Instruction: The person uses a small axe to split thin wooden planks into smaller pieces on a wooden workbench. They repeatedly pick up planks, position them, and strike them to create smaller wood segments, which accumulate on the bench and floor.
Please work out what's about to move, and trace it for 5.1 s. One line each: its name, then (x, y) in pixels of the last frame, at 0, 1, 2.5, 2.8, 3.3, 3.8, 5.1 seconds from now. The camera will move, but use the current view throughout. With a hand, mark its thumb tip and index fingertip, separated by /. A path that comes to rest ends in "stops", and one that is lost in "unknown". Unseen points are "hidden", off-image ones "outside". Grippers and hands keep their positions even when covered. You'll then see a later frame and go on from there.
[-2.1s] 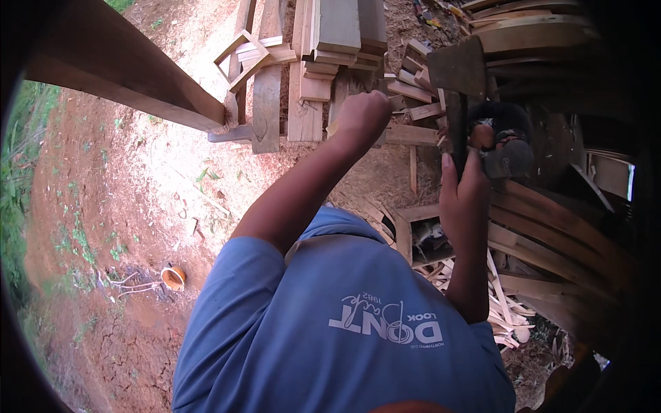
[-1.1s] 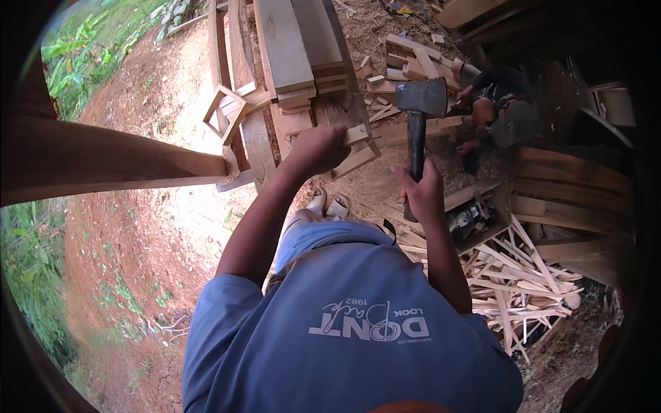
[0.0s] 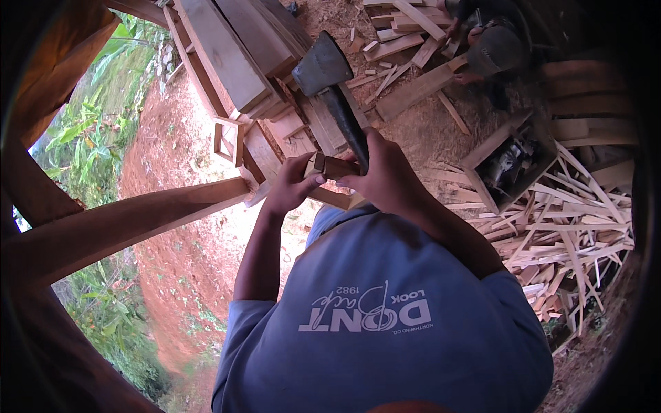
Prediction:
small axe with black handle: (339, 105) (332, 111) (371, 136) (366, 126) (367, 126) (363, 129) (372, 133)
polygonal frame of wooden slats: (333, 179) (327, 183) (311, 146) (315, 140) (318, 138) (317, 136) (289, 152)
left hand: (328, 180)/(325, 167) (321, 182)/(314, 163) (316, 147)/(304, 149) (320, 136)/(310, 140) (320, 135)/(312, 137) (322, 135)/(309, 138) (263, 169)/(266, 146)
right hand: (341, 180)/(356, 145) (337, 184)/(353, 152) (374, 163)/(384, 159) (366, 149)/(379, 148) (369, 152)/(381, 143) (359, 154)/(368, 151) (368, 153)/(376, 147)

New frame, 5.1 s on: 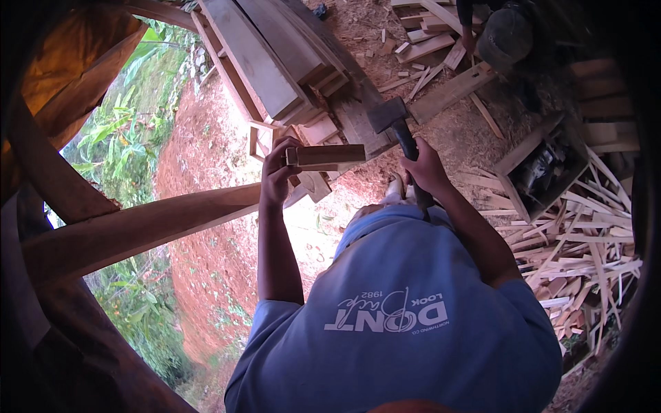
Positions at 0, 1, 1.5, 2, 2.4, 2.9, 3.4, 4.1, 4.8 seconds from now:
small axe with black handle: (405, 139) (370, 142) stops
polygonal frame of wooden slats: (322, 158) (352, 172) (365, 208) (365, 231) (364, 247) (360, 249) (364, 245) (372, 246) (376, 243)
left hand: (297, 174)/(300, 151) (338, 190)/(335, 173) (374, 231)/(359, 198) (375, 250)/(361, 222) (375, 263)/(363, 238) (380, 269)/(358, 236) (383, 264)/(361, 235) (390, 265)/(367, 241) (395, 290)/(370, 266)
right hand: (401, 159)/(408, 153) (367, 175)/(368, 138) (373, 220)/(366, 188) (375, 238)/(364, 213) (375, 255)/(363, 229) (368, 258)/(358, 229) (374, 257)/(363, 226) (381, 258)/(366, 229) (386, 277)/(372, 251)

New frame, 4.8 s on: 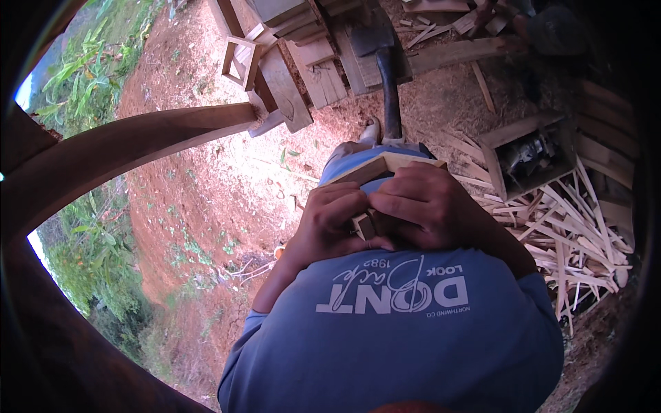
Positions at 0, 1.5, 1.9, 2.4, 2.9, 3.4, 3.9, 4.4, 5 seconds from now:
small axe with black handle: (387, 75) (387, 75) (387, 75) (387, 66) (455, 61) (463, 86) (446, 59) (428, 52) (425, 49)
polygonal frame of wooden slats: (378, 191) (365, 147) (363, 108) (353, 117) (356, 102) (370, 81) (378, 83) (382, 84) (373, 84)
left hand: (393, 250)/(366, 217) (345, 145)/(335, 127) (355, 79)/(351, 73) (336, 88)/(336, 84) (343, 73)/(339, 71) (377, 47)/(383, 38) (386, 47)/(388, 41) (385, 51)/(389, 43) (382, 53)/(386, 46)
right hand: (385, 234)/(375, 200) (394, 160)/(392, 120) (389, 87)/(388, 88) (386, 92)/(378, 103) (448, 108)/(451, 109) (460, 127)/(461, 118) (463, 88)/(471, 84) (462, 86)/(465, 72) (456, 87)/(460, 71)

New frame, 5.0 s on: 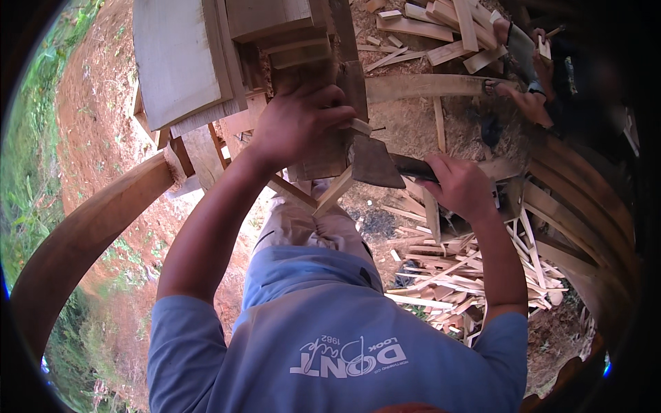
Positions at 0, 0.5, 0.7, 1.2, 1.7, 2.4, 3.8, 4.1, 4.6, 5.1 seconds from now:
small axe with black handle: (405, 167) (405, 167) (403, 164) (403, 165) (407, 161) (390, 159) (383, 143) (380, 141) (383, 139) (371, 143)
polygonal frame of wooden slats: (318, 170) (319, 170) (319, 168) (319, 169) (320, 167) (337, 151) (337, 142) (336, 141) (337, 141) (341, 137)
left hand: (339, 125)/(347, 115) (338, 124)/(347, 113) (338, 122)/(346, 112) (338, 124)/(346, 114) (339, 124)/(346, 111) (336, 122)/(326, 121) (336, 110)/(329, 115) stops
right hand: (420, 181)/(432, 163) (417, 183)/(430, 167) (415, 183)/(430, 167) (417, 180)/(431, 163) (420, 187)/(429, 170) (380, 192)/(389, 176) (368, 148)/(374, 160) (368, 144)/(372, 153) (366, 146)/(371, 155) (360, 145)/(371, 151)

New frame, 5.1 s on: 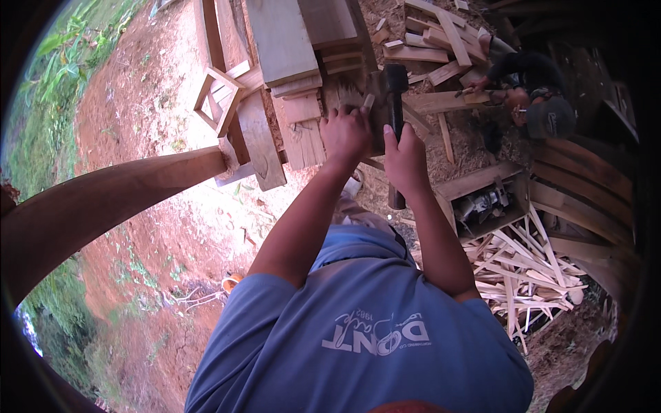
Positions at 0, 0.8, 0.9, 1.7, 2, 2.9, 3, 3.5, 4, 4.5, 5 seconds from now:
small axe with black handle: (396, 114) (418, 136) (420, 139) (426, 169) (416, 154) (418, 141) (421, 139) (427, 175) (431, 207) (434, 201) (458, 197)
polygonal frame of wooden slats: (369, 132) (372, 139) (374, 139) (385, 102) (383, 108) (388, 110) (388, 110) (394, 105) (393, 123) (356, 112) (347, 116)
left hand: (363, 110)/(358, 116) (369, 116)/(355, 116) (370, 116)/(355, 116) (369, 125)/(364, 109) (371, 127)/(366, 111) (376, 127)/(368, 107) (376, 127)/(367, 107) (373, 129)/(365, 106) (351, 140)/(352, 121) (350, 145)/(342, 129) (382, 132)/(375, 125)
right hand: (386, 127)/(394, 134) (408, 151)/(410, 165) (411, 154)/(413, 168) (416, 195)/(418, 192) (408, 185)/(410, 178) (413, 171)/(417, 173) (414, 172)/(418, 174) (419, 205)/(420, 202) (424, 239)/(423, 228) (431, 235)/(424, 222) (438, 225)/(434, 214)

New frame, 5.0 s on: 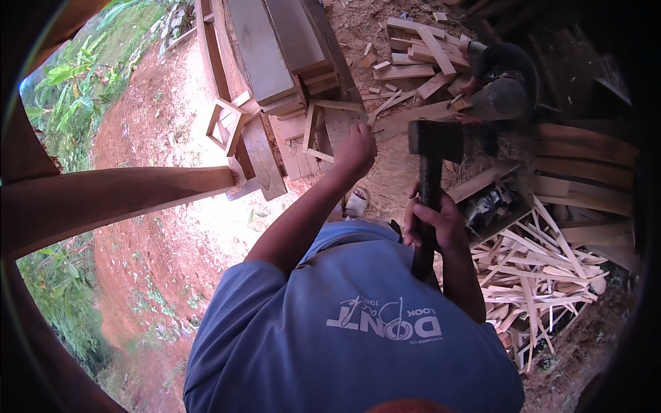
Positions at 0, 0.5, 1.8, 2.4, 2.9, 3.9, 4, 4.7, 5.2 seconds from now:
small axe with black handle: (431, 178) (395, 165) (387, 167) (386, 165) (410, 182) (381, 146) (381, 147) (385, 143) (389, 164)
polygonal frame of wooden slats: (336, 131) (327, 150) (326, 151) (326, 149) (328, 150) (329, 194) (332, 193) (331, 178) (321, 164)
left hand: (367, 141)/(361, 136) (361, 155)/(356, 152) (361, 155)/(356, 153) (361, 153)/(356, 151) (351, 163)/(342, 161) (318, 197)/(303, 182) (318, 196)/(306, 177) (312, 161)/(306, 139) (330, 136)/(329, 132)
right hand: (416, 205)/(412, 197) (391, 178)/(398, 176) (382, 176)/(389, 172) (383, 177)/(390, 177) (403, 193)/(407, 197) (353, 189)/(358, 170) (352, 191)/(359, 172) (357, 174)/(365, 166) (373, 173)/(378, 180)

